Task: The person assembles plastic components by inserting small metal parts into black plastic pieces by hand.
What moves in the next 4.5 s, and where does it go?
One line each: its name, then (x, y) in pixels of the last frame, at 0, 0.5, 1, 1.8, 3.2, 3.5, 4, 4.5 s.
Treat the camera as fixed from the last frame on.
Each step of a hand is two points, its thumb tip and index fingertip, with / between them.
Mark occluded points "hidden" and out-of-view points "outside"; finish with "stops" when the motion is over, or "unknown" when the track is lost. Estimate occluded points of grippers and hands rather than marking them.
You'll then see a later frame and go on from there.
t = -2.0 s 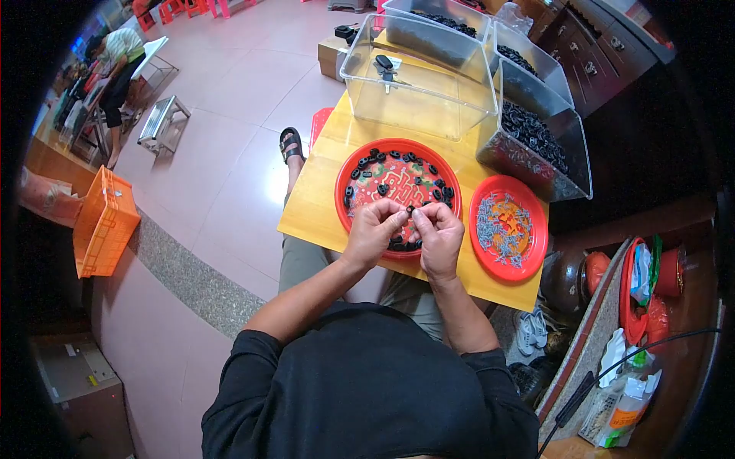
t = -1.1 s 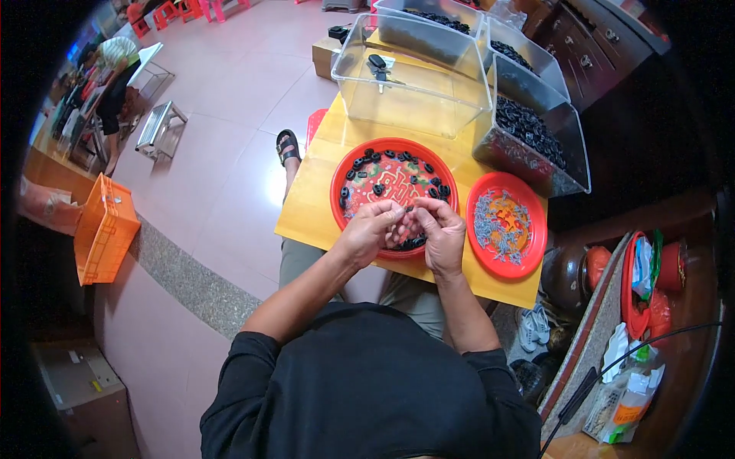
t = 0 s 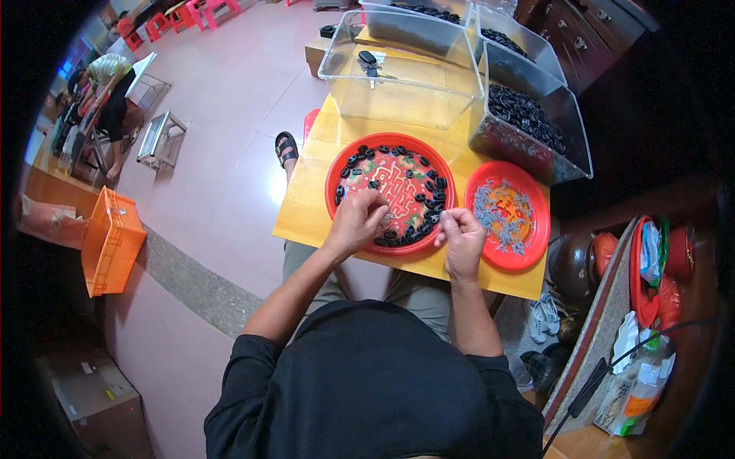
black oval plastic shell: hidden hidden (396, 201) (385, 210) (393, 218) (396, 219) (393, 231) (395, 241)
left hand: (386, 208)/(381, 206) (420, 199)/(418, 191) (391, 203)/(394, 199) (379, 214)/(382, 206) (387, 220)/(392, 223) (389, 222)/(394, 226) (385, 230)/(389, 234) (391, 239)/(389, 246)
right hand: (445, 213)/(443, 217) (475, 225)/(472, 229) (446, 210)/(445, 209) (403, 211)/(406, 214) (401, 224)/(402, 227) (403, 227)/(404, 230) (398, 234)/(400, 228) (395, 253)/(396, 233)

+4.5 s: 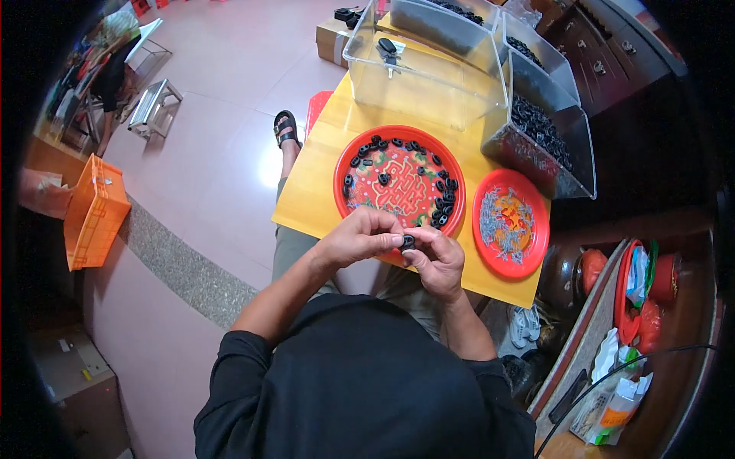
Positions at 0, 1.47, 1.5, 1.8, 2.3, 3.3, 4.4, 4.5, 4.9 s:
small black plastic insert: hidden hidden hidden hidden hidden hidden (402, 179) (403, 189) (405, 200)
left hand: (406, 239)/(401, 246) (366, 224)/(365, 226) (365, 225)/(363, 226) (362, 230)/(361, 232) (368, 238)/(363, 239) (393, 193)/(392, 185) (398, 175)/(398, 179) (399, 182)/(397, 188) (399, 194)/(401, 199)
right hand: (404, 253)/(408, 232) (554, 158)/(560, 147) (550, 158)/(556, 147) (442, 198)/(444, 196) (402, 199)/(404, 199) (450, 205)/(449, 203) (421, 194)/(421, 190) (419, 195)/(419, 191) (415, 203)/(416, 196)

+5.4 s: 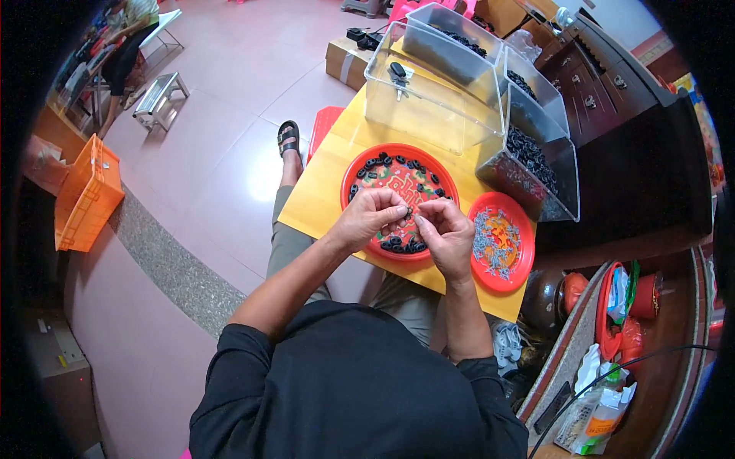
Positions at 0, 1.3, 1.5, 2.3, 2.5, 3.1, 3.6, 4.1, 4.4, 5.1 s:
small black plastic insert: (409, 211) (413, 213) (414, 214) (437, 217) (438, 218) (436, 210) (436, 213) (439, 215) (439, 218) (436, 221)
black oval plastic shell: hidden hidden hidden (403, 212) (407, 211) (422, 220) (395, 223) (402, 225) (406, 228) (414, 235)
left hand: (406, 208)/(402, 215) (412, 215)/(409, 223) (410, 214)/(408, 220) (405, 213)/(400, 202) (406, 217)/(401, 208) (418, 219)/(418, 215) (402, 204)/(413, 205) (402, 236)/(417, 218) (406, 233)/(418, 220) (409, 236)/(416, 236)
right hand: (419, 218)/(421, 211) (423, 216)/(418, 211) (421, 210)/(418, 203) (441, 218)/(440, 216) (441, 219)/(441, 217) (440, 213)/(437, 210) (442, 213)/(439, 210) (445, 217)/(442, 215) (445, 219)/(444, 217) (440, 224)/(439, 222)

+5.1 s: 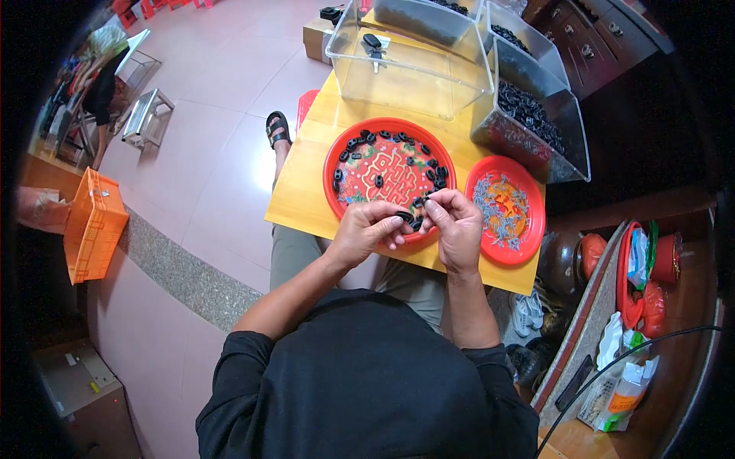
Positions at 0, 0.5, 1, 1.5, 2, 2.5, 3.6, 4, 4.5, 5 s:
small black plastic insert: (426, 199) (422, 197) (419, 201) (406, 209) (403, 219) (401, 224) (403, 227) (404, 229) (410, 221) (420, 219)
black oval plastic shell: (405, 216) (410, 211) (407, 216) (405, 225) (405, 230) (404, 234) (402, 233) (404, 242) stops
left hand: (399, 219)/(407, 217) (401, 216)/(406, 207) (402, 219)/(404, 211) (398, 227)/(397, 226) (398, 228)/(395, 230) (397, 233)/(391, 236) (396, 233)/(391, 235) (398, 238)/(395, 238) stops
right hand: (431, 202)/(429, 199) (426, 199)/(427, 195) (427, 204)/(426, 199) (415, 210)/(410, 205) (411, 216)/(407, 215) (410, 223)/(408, 224) (405, 244)/(404, 226) (406, 226)/(408, 233) (419, 218)/(416, 215) (429, 214)/(425, 209)

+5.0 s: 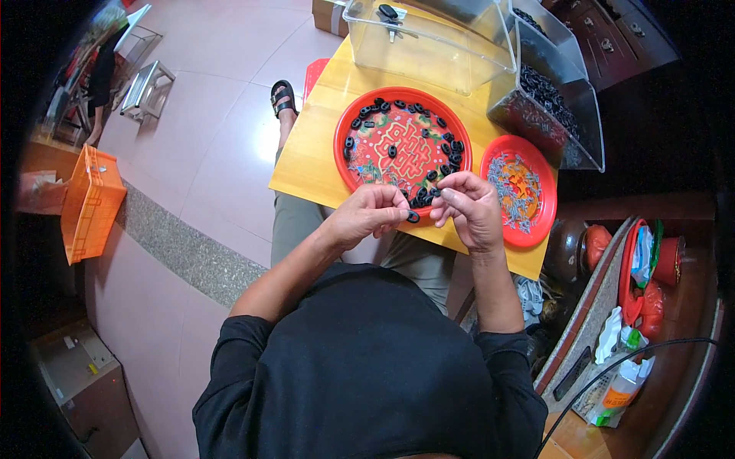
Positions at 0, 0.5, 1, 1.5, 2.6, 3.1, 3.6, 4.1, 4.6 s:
small black plastic insert: (436, 193) (430, 195) (423, 199) (414, 210) (412, 207) hidden hidden hidden hidden
left hand: (408, 212)/(404, 215) (407, 214)/(402, 217) (407, 215)/(401, 219) (407, 219)/(401, 220) (404, 208)/(400, 212) (406, 208)/(399, 211) (409, 206)/(407, 206) (358, 218)/(359, 219) (371, 217)/(370, 219)
right hand: (447, 188)/(443, 182) (434, 198)/(433, 189) (429, 200)/(421, 193) (424, 207)/(419, 205) (414, 220)/(412, 192) (407, 221)/(412, 199) (416, 214)/(418, 196) (608, 138)/(612, 134) (421, 152)/(420, 150)

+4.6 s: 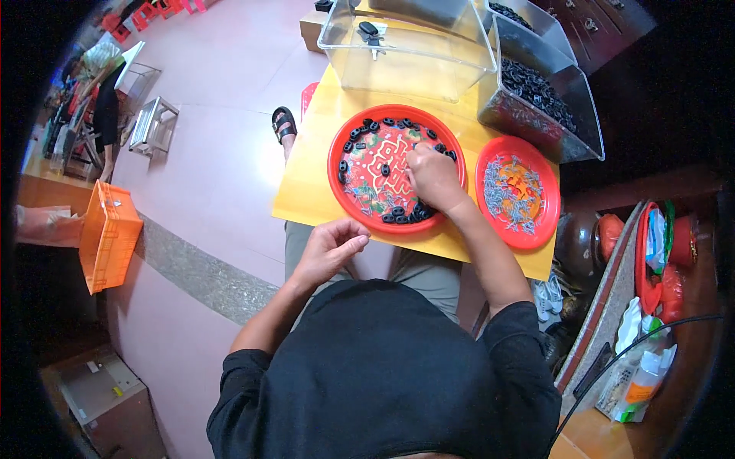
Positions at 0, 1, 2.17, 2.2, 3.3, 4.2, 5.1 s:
small black plastic insert: hidden hidden (370, 220) (370, 221) (372, 252) (369, 231) hidden
tiny metal spring: hidden hidden (373, 215) (373, 215) (374, 246) (380, 219) hidden
left hand: (367, 237)/(368, 238) (411, 143)/(407, 136) (363, 217)/(367, 216) (362, 218)/(366, 218) (367, 244)/(363, 248) (363, 226)/(363, 229) (319, 174)/(322, 173)
right hand: (413, 166)/(413, 164) (455, 185)/(459, 182) (388, 214)/(383, 212) (386, 215)/(380, 214) (384, 246)/(380, 241) (387, 226)/(385, 216) (424, 199)/(426, 200)

